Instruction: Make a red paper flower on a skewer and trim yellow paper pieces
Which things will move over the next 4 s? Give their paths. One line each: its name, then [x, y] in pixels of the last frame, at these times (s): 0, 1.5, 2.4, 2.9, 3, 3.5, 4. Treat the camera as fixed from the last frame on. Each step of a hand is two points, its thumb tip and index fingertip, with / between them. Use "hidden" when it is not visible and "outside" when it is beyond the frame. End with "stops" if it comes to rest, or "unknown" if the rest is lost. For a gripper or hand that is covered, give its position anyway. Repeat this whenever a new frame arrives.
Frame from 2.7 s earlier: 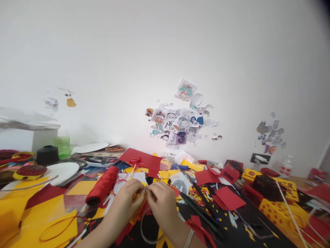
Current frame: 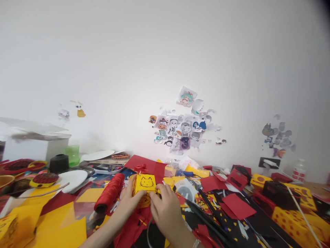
yellow paper cube with cat drawing: [145, 188] [144, 188] [144, 187] [148, 191] [148, 192] stops
right hand: [154, 199]/[150, 194] [153, 206]/[148, 195] [155, 203]/[149, 193] [155, 194]/[150, 189] stops

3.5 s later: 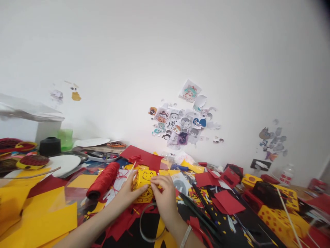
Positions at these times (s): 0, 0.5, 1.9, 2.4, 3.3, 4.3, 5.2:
yellow paper cube with cat drawing: [145, 185] [146, 185] [144, 188] [149, 190] [151, 191] [133, 176] [134, 184]
thin tape roll: [152, 223] [152, 223] [152, 223] [152, 223] [152, 223] [152, 223] [154, 231]
left hand: [148, 184]/[140, 171] [145, 185]/[140, 173] [137, 172]/[141, 167] [143, 198]/[149, 176] [143, 199]/[151, 179] [137, 177]/[134, 167] [143, 189]/[143, 181]
right hand: [153, 184]/[149, 184] [152, 185]/[147, 191] [139, 205]/[154, 171] [157, 179]/[155, 176] [158, 178]/[156, 177] outside [142, 232]/[143, 226]

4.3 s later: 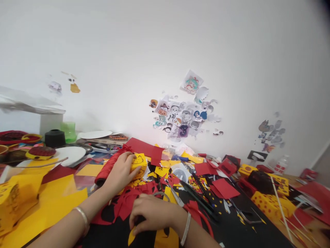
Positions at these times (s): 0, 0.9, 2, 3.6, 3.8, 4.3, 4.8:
yellow paper cube with cat drawing: [138, 165] [139, 171] [139, 174] stops
thin tape roll: [161, 200] [158, 209] [158, 178] [165, 197] stops
small yellow paper petal: hidden hidden hidden hidden hidden [148, 203] [159, 183]
left hand: [140, 165]/[138, 157] [147, 176]/[146, 169] [163, 190]/[167, 194] [163, 200]/[169, 197] [155, 180]/[160, 180] [152, 177]/[149, 184] [157, 183]/[152, 192]
right hand: [130, 236]/[135, 231] [147, 211]/[148, 207] [162, 188]/[160, 189] [147, 226]/[146, 223] [130, 238]/[129, 222] [147, 207]/[149, 190] [159, 189]/[163, 177]

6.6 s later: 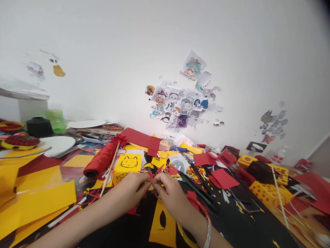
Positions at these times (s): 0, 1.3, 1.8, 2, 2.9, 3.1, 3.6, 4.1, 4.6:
small yellow paper petal: [152, 182] [156, 177] [154, 178] [155, 178] [152, 179] [152, 180] [151, 181] [151, 180] [149, 191]
left hand: [152, 182]/[146, 194] [160, 178]/[154, 186] [159, 178]/[157, 184] [157, 179]/[153, 189] [156, 181]/[153, 190] [153, 181]/[152, 192] [153, 181]/[151, 189] [152, 177]/[149, 186] [150, 191]/[146, 200]
right hand: [154, 185]/[152, 191] [159, 178]/[156, 180] [157, 178]/[155, 178] [157, 179]/[155, 182] [158, 180]/[152, 183] [158, 182]/[152, 185] [167, 174]/[163, 179] [158, 178]/[153, 182] [167, 176]/[161, 177]

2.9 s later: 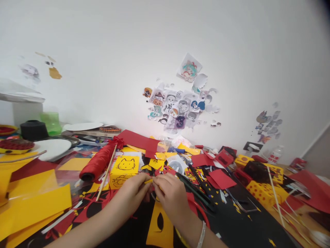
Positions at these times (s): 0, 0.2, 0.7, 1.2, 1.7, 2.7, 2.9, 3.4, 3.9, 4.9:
yellow paper cube with cat drawing: [124, 171] [124, 171] [124, 171] [124, 171] [124, 171] [124, 172] [126, 171] [109, 146] [116, 159] [117, 172]
small yellow paper petal: [149, 181] [149, 182] [148, 183] [149, 182] [147, 193] hidden hidden hidden hidden hidden
left hand: [153, 182]/[150, 191] [151, 183]/[149, 194] [151, 183]/[148, 191] [149, 179]/[147, 188] [147, 193]/[144, 202] [111, 179]/[116, 149] [122, 173]/[124, 150] [101, 143]/[99, 134] [109, 157]/[109, 144] unknown
right hand: [155, 182]/[150, 184] [155, 183]/[150, 187] [164, 176]/[161, 181] [156, 180]/[151, 184] [164, 177]/[158, 179] [168, 171]/[164, 175] [168, 172]/[165, 176] [168, 167]/[164, 168] [132, 179]/[132, 178] [166, 148]/[168, 150]

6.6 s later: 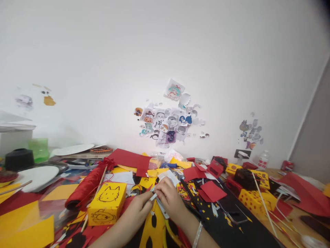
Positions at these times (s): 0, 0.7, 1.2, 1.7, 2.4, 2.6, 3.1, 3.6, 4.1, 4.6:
small yellow paper petal: hidden hidden [154, 190] [152, 195] [157, 186] [154, 192] [151, 191] [150, 191] [152, 198] [150, 193]
left hand: [153, 200]/[160, 203] [155, 192]/[161, 188] [155, 194]/[161, 194] [153, 192]/[151, 203] [153, 192]/[154, 195] [151, 194]/[153, 197] [152, 192]/[150, 196] [151, 188]/[149, 184] [151, 199]/[147, 210] [152, 193]/[147, 203]
right hand: [157, 189]/[153, 193] [155, 192]/[154, 194] [156, 192]/[155, 194] [157, 196]/[153, 199] [155, 188]/[160, 177] [151, 196]/[156, 178] [153, 196]/[157, 175] [153, 196]/[158, 177] [156, 195]/[157, 178] [155, 191]/[156, 183]

